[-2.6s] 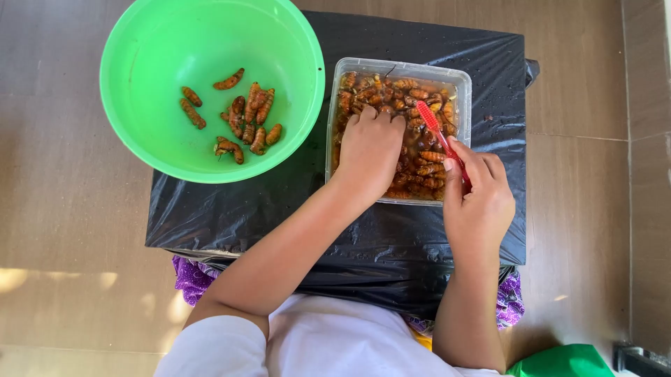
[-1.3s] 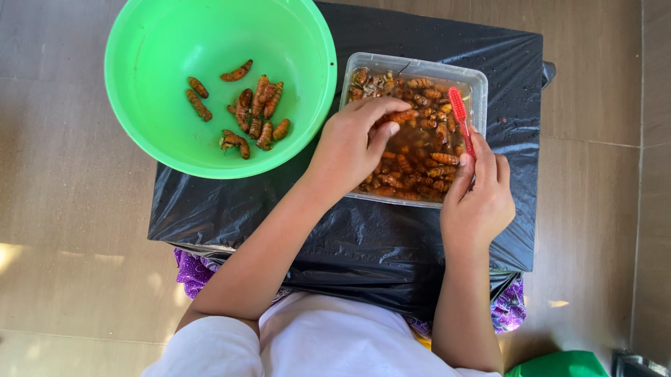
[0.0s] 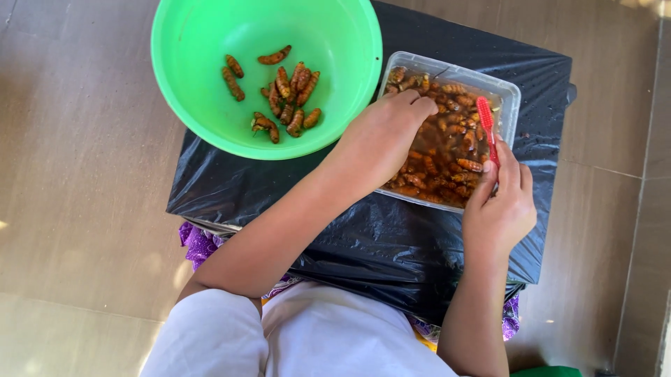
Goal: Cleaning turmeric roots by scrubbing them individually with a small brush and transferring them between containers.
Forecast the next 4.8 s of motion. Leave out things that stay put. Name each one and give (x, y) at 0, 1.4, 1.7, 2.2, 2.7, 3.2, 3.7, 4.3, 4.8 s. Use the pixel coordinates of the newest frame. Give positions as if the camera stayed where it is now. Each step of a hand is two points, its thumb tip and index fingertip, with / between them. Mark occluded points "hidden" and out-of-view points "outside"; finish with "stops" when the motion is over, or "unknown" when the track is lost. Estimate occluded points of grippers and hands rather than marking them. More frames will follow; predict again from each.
red toothbrush: (490, 137) (496, 132) (497, 134) (497, 136) (480, 139) (479, 143) (482, 150) (486, 142) (475, 144)
left hand: (403, 119)/(429, 112) (458, 165)/(460, 155) (435, 153)/(444, 147) (441, 129)/(444, 112) (441, 131)/(442, 119) (447, 127)/(445, 114) (450, 127)/(453, 115) (441, 132)/(440, 126) (445, 132)/(443, 125)
right hand: (490, 160)/(499, 139) (494, 161)/(504, 135) (494, 160)/(504, 137) (500, 168)/(507, 144) (488, 162)/(488, 152) (485, 170)/(485, 159) (488, 177)/(487, 165) (492, 169)/(493, 157) (483, 171)/(487, 159)

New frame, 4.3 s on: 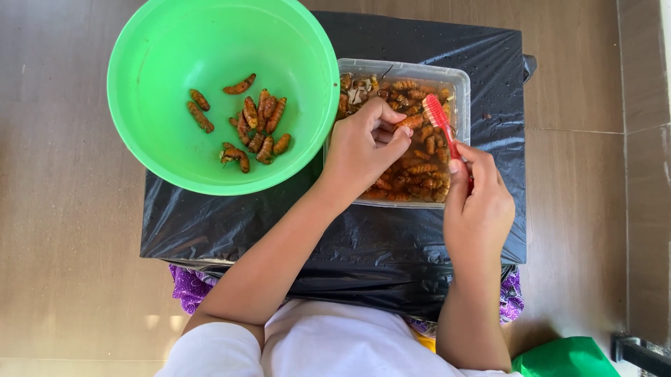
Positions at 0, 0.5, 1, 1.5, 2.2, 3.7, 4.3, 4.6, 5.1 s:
red toothbrush: (447, 134) (438, 137) (438, 131) (431, 141) (441, 129) (441, 128) (433, 139) (444, 124) (426, 141)
left hand: (401, 131)/(400, 125) (406, 130)/(403, 123) (402, 133)/(399, 120) (404, 129)/(399, 88) (409, 134)/(401, 121) (399, 121)/(415, 105) (391, 123)/(412, 101) (390, 121)/(415, 99) (386, 120)/(411, 102)
right hand: (457, 159)/(456, 147) (450, 162)/(452, 149) (447, 153)/(448, 139) (442, 161)/(443, 149) (449, 151)/(452, 140) (453, 149)/(452, 132) (445, 156)/(443, 141) (455, 146)/(454, 131) (439, 158)/(437, 142)

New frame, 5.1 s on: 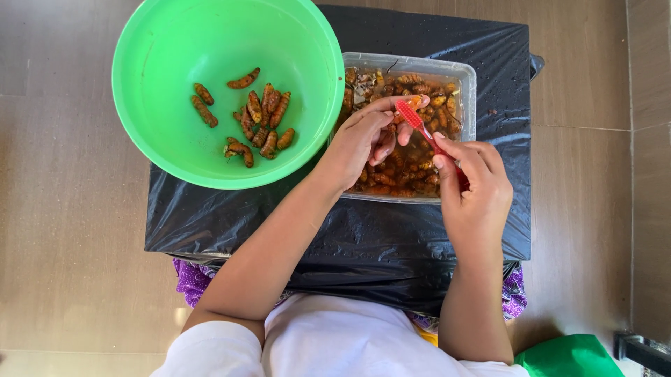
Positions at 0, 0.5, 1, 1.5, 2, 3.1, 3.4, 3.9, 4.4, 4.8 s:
red toothbrush: (428, 136) (454, 118) (443, 127) (456, 117) (438, 128) (456, 116) (458, 114) (462, 118) (456, 138) (461, 136)
turmeric root: (409, 108) (415, 108) (412, 114) (412, 112) (405, 107) (409, 109) (410, 112) (405, 97) (408, 135) (409, 146)
left hand: (387, 115)/(413, 97) (402, 120)/(422, 97) (410, 128)/(415, 103) (394, 112)/(412, 106) (387, 101)/(408, 107) (392, 100)/(415, 106) (395, 102)/(416, 108) (401, 101)/(407, 95) (404, 145)/(400, 133) (407, 154)/(403, 146)
right hand: (440, 153)/(439, 137) (463, 143)/(465, 127) (453, 148)/(452, 132) (467, 140)/(467, 124) (449, 148)/(449, 132) (463, 139)/(464, 120) (466, 138)/(468, 121) (468, 140)/(471, 121) (466, 161)/(467, 143) (471, 158)/(474, 140)

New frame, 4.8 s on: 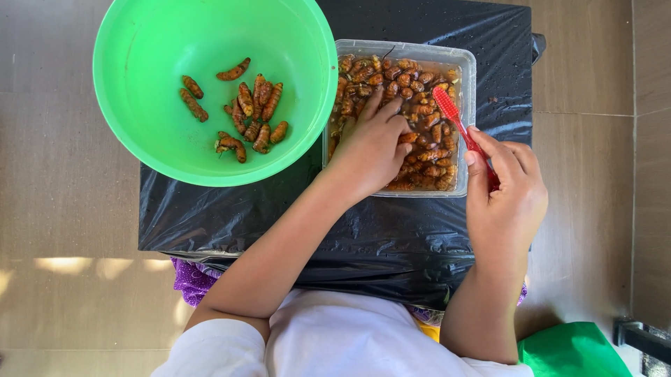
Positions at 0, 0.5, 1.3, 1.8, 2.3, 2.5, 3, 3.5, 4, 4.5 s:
red toothbrush: (461, 127) (467, 123) (445, 115) (442, 109) (439, 108) (439, 107) (455, 115) (476, 102) (454, 53) (445, 61)
turmeric root: (407, 137) (411, 104) (416, 112) (413, 105) (411, 105) (416, 112) (394, 86) (401, 88) (411, 95) (406, 95)
left hand: (405, 146)/(401, 138) (409, 110)/(409, 89) (412, 120)/(406, 112) (406, 114)/(403, 106) (407, 111)/(401, 105) (411, 121)/(405, 113) (388, 93)/(379, 85) (391, 91)/(383, 87) (393, 97)/(387, 96) (394, 98)/(385, 94)
right hand: (472, 150)/(474, 131) (477, 147)/(479, 128) (455, 137)/(457, 120) (454, 132)/(452, 114) (451, 130)/(451, 112) (453, 129)/(451, 113) (470, 137)/(467, 113) (450, 130)/(456, 105) (438, 93)/(439, 89) (471, 85)/(459, 68)

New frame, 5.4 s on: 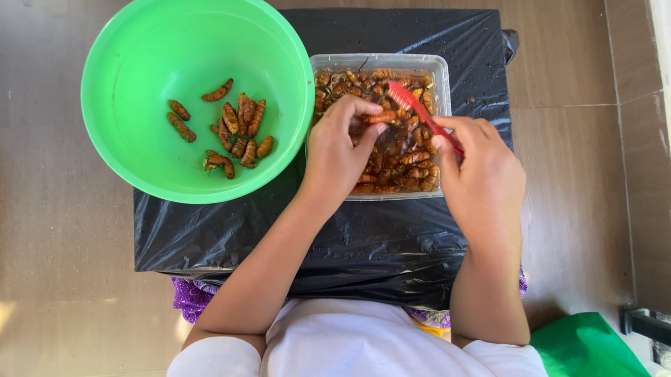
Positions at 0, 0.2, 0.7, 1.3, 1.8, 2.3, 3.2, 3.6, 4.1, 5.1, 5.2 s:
red toothbrush: (427, 118) (412, 133) (418, 122) (418, 113) (425, 115) (425, 124) (415, 120) (410, 116) (414, 112) (418, 111) (394, 126)
turmeric root: (381, 117) (378, 118) (385, 115) (389, 119) (386, 109) (387, 114) (377, 110) (375, 111) (370, 109) (360, 98) (360, 100)
left hand: (380, 123)/(377, 113) (381, 121)/(371, 115) (383, 123)/(374, 117) (389, 125)/(377, 124) (378, 115)/(368, 114) (377, 111)/(378, 97) (373, 119)/(373, 107) (366, 117)/(375, 101) (360, 118)/(372, 99) (348, 107)/(364, 81) (351, 107)/(368, 85)
right hand: (441, 141)/(436, 126) (428, 156)/(424, 141) (431, 144)/(429, 132) (428, 135)/(430, 120) (433, 136)/(434, 124) (432, 149)/(434, 135) (425, 142)/(426, 128) (420, 137)/(421, 122) (421, 129)/(422, 114) (426, 134)/(428, 117) (404, 142)/(404, 128)

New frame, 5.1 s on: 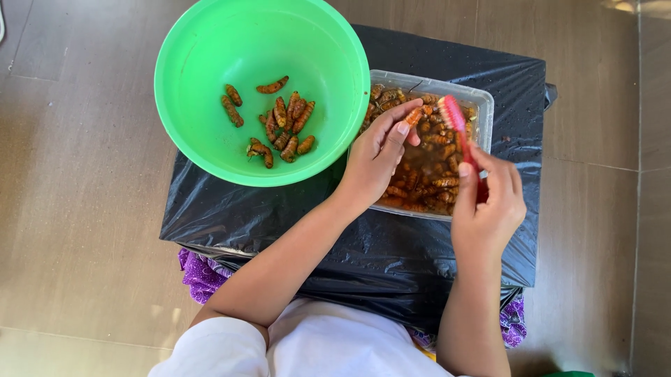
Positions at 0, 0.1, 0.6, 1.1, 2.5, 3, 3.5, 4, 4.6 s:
red toothbrush: (463, 139) (438, 149) (443, 136) (439, 134) (455, 152) (448, 164) (458, 152) (466, 159) (444, 155)
turmeric root: (412, 117) (411, 120) (413, 124) (412, 122) (421, 138) (412, 137) (425, 144) (418, 130) (418, 133)
left hand: (400, 123)/(419, 104) (402, 124)/(420, 107) (404, 126)/(420, 111) (401, 123)/(418, 112) (424, 145)/(425, 128) (418, 144)/(407, 101) (425, 152)/(421, 116) (419, 132)/(420, 118) (414, 136)/(419, 128)
right hand: (467, 162)/(472, 147) (445, 165)/(447, 152) (450, 156)/(455, 143) (445, 153)/(450, 142) (462, 170)/(464, 159) (455, 184)/(457, 171) (463, 172)/(468, 161) (470, 180)/(473, 169) (452, 170)/(455, 158)

